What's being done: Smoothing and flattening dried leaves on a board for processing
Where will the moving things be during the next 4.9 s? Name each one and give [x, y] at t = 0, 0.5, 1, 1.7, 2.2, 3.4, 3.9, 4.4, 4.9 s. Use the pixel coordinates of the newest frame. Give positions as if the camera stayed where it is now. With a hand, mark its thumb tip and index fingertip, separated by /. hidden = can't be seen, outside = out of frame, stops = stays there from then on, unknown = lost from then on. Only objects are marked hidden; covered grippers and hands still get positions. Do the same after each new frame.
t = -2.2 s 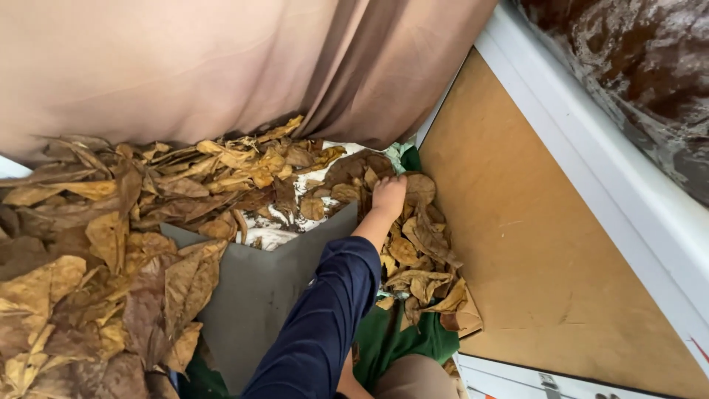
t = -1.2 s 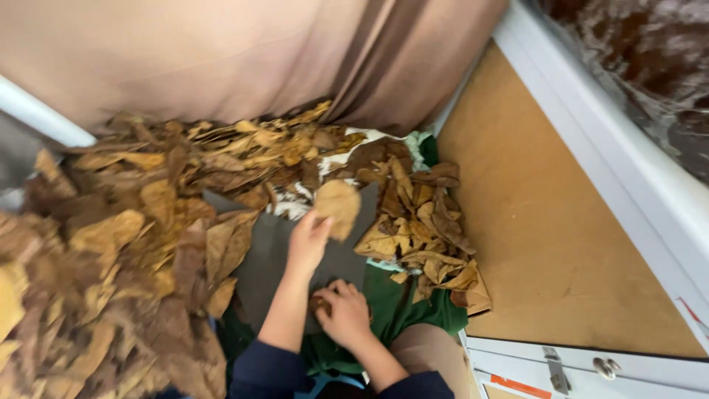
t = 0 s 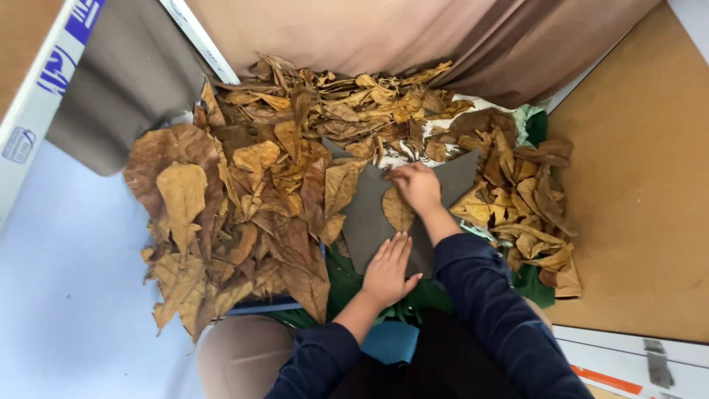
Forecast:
crumpled brown wiping wad: [395, 175] [397, 193] [400, 231] [396, 228] [433, 203] [398, 199] [397, 227] [405, 181] [399, 188]
left hand: [422, 276]/[410, 239] [420, 274]/[410, 240] [421, 274]/[410, 242] [418, 270]/[410, 240] [415, 231]/[406, 220] [415, 266]/[412, 241] stops
right hand: [393, 178]/[392, 173] [396, 196]/[392, 192] [405, 232]/[394, 225] [399, 225]/[387, 223] [431, 193]/[428, 179] [399, 207]/[394, 198] [399, 232]/[392, 224] [395, 185]/[403, 163] [397, 195]/[399, 183]

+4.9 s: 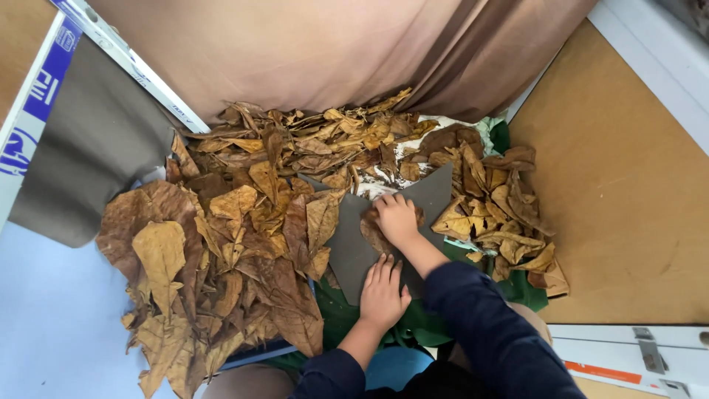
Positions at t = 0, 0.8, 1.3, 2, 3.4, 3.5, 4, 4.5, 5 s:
small round brown leaf: [372, 228] [375, 231] [381, 229] [337, 231] [140, 263] stops
crumpled brown wiping wad: [379, 212] [376, 202] [418, 276] [396, 286] [429, 285] [431, 287] [402, 292] [391, 267] [379, 212]
narrow folded brown leaf: hidden hidden hidden hidden hidden hidden [397, 220] [375, 248] [371, 249]
left hand: [406, 288]/[400, 263] [406, 287]/[399, 263] [382, 237]/[359, 228] [340, 242]/[310, 216] [464, 206]/[464, 200] [470, 196]/[478, 181] [392, 208]/[385, 203] [400, 304]/[387, 278] [399, 306]/[385, 276]
right hand: [378, 219]/[378, 206] [377, 204]/[378, 197] [408, 268]/[411, 252] [395, 289]/[390, 276] [399, 269]/[403, 261] [399, 272]/[403, 265] [392, 300]/[392, 283] [390, 270]/[388, 257] [373, 214]/[374, 201]

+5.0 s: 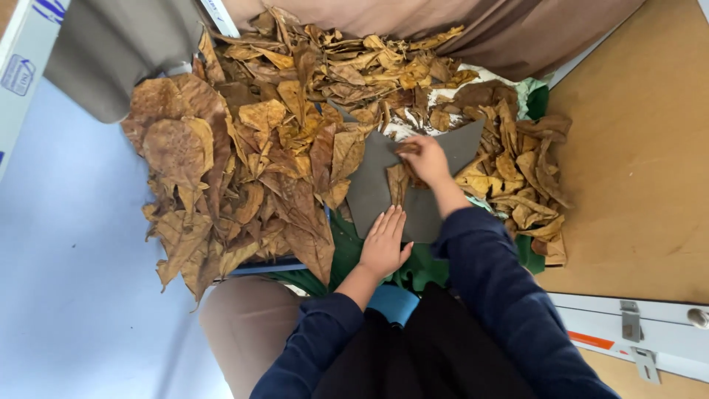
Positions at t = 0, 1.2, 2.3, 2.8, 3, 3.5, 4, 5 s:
crumpled brown wiping wad: [408, 152] [400, 162] [396, 208] [430, 139] [446, 187] [443, 203] [396, 169] [409, 159]
left hand: [413, 243]/[404, 213] [412, 242]/[406, 212] [413, 241]/[404, 214] [408, 217]/[399, 203] [401, 201]/[397, 198] [398, 205]/[396, 196] [423, 247]/[416, 216] [421, 239]/[418, 213]
right hand: [401, 153]/[405, 140] [400, 165]/[397, 161] [400, 208]/[393, 201] [428, 131]/[433, 121] [446, 172]/[455, 163] [443, 191]/[452, 182] [399, 173]/[399, 168] [405, 159]/[410, 149]

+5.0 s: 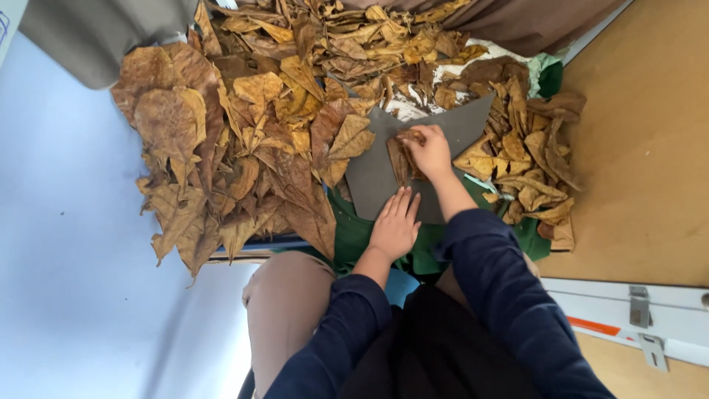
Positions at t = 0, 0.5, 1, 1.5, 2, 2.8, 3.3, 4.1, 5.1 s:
crumpled brown wiping wad: [411, 141] [398, 147] [446, 203] [425, 188] [406, 194] [444, 213] [469, 186] [405, 153] [410, 137]
narrow folded brown leaf: [399, 162] [400, 169] [401, 156] [387, 141] hidden hidden hidden hidden hidden
torn yellow leaf with holes: [480, 160] [480, 160] [480, 160] [480, 160] [480, 160] [468, 105] [419, 166] [409, 175] [410, 160]
left hand: [421, 222]/[418, 195] [421, 223]/[419, 197] [419, 199]/[414, 187] [390, 170]/[399, 138] [296, 109]/[258, 66] [432, 83]/[432, 79] [398, 124]/[399, 110] [418, 224]/[425, 211] [419, 223]/[421, 207]
right hand: [406, 141]/[412, 130] [402, 151]/[402, 142] [444, 193]/[451, 180] [422, 187]/[426, 174] [409, 198]/[405, 188] [432, 209]/[422, 200] [469, 164]/[466, 159] [409, 159]/[406, 152] [405, 142]/[407, 132]

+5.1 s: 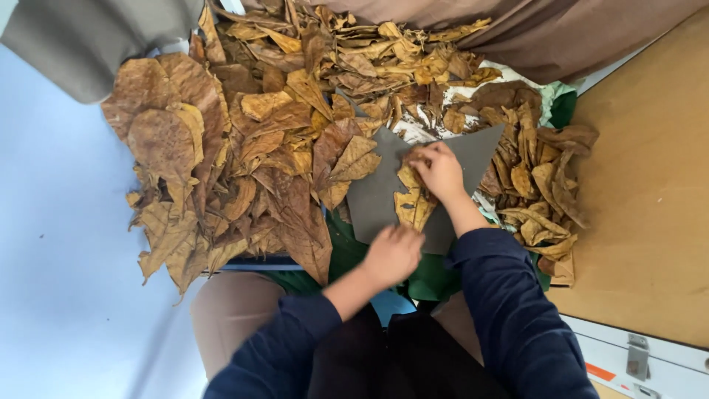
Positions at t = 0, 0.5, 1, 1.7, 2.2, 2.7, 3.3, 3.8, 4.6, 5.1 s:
crumpled brown wiping wad: [417, 158] [435, 191] [453, 206] [406, 213] [420, 139] [407, 187] [407, 217] [414, 144] [417, 154] [456, 225]
torn yellow leaf with holes: [413, 199] [413, 199] [413, 199] [415, 175] [415, 187] [414, 179] [413, 175] [414, 187] [415, 194] [406, 176]
broad veined tan leaf: [356, 160] [331, 118] [336, 111] [345, 125] stops
left hand: [420, 252]/[423, 235] [330, 150]/[325, 123] [334, 135]/[317, 100] [413, 256]/[416, 229] [411, 252]/[417, 228] [409, 253]/[416, 228] [410, 252]/[416, 228] [409, 252]/[416, 228] [413, 255]/[417, 229] [410, 218]/[408, 215]
right hand: [411, 164]/[414, 154] [435, 186]/[439, 174] [452, 196]/[457, 185] [407, 215]/[403, 205] [414, 138]/[416, 133] [409, 188]/[403, 183] [410, 211]/[401, 206] [412, 145]/[412, 138] [409, 156]/[412, 145] [453, 218]/[461, 205]

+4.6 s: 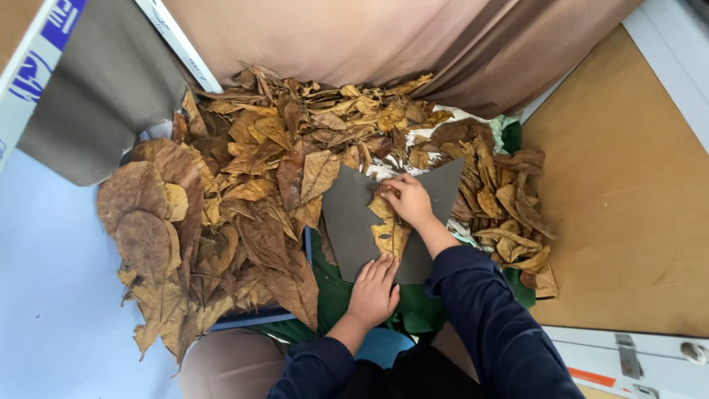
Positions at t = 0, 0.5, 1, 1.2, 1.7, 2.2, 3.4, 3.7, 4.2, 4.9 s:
crumpled brown wiping wad: [389, 192] [433, 251] [438, 247] [425, 246] [384, 204] [383, 246] [378, 253] [383, 193] [383, 258] [434, 218]
torn yellow leaf with holes: [390, 227] [382, 213] [384, 217] [384, 218] [379, 224] [384, 207] [385, 207] [383, 227] [385, 208] [386, 214]
left hand: [398, 286]/[398, 260] [392, 252]/[390, 249] [380, 251]/[372, 249] [385, 272]/[382, 256] [403, 297]/[392, 265] [402, 295]/[392, 263] [401, 296]/[393, 268] [400, 296]/[393, 264] [402, 296]/[394, 269] [379, 240]/[358, 222]
right hand: [382, 194]/[383, 184] [428, 245]/[434, 232] [436, 234]/[442, 227] [423, 237]/[428, 226] [385, 208]/[382, 201] [387, 246]/[377, 238] [377, 252]/[370, 248] [384, 194]/[380, 189] [383, 259]/[371, 252] [435, 199]/[438, 191]

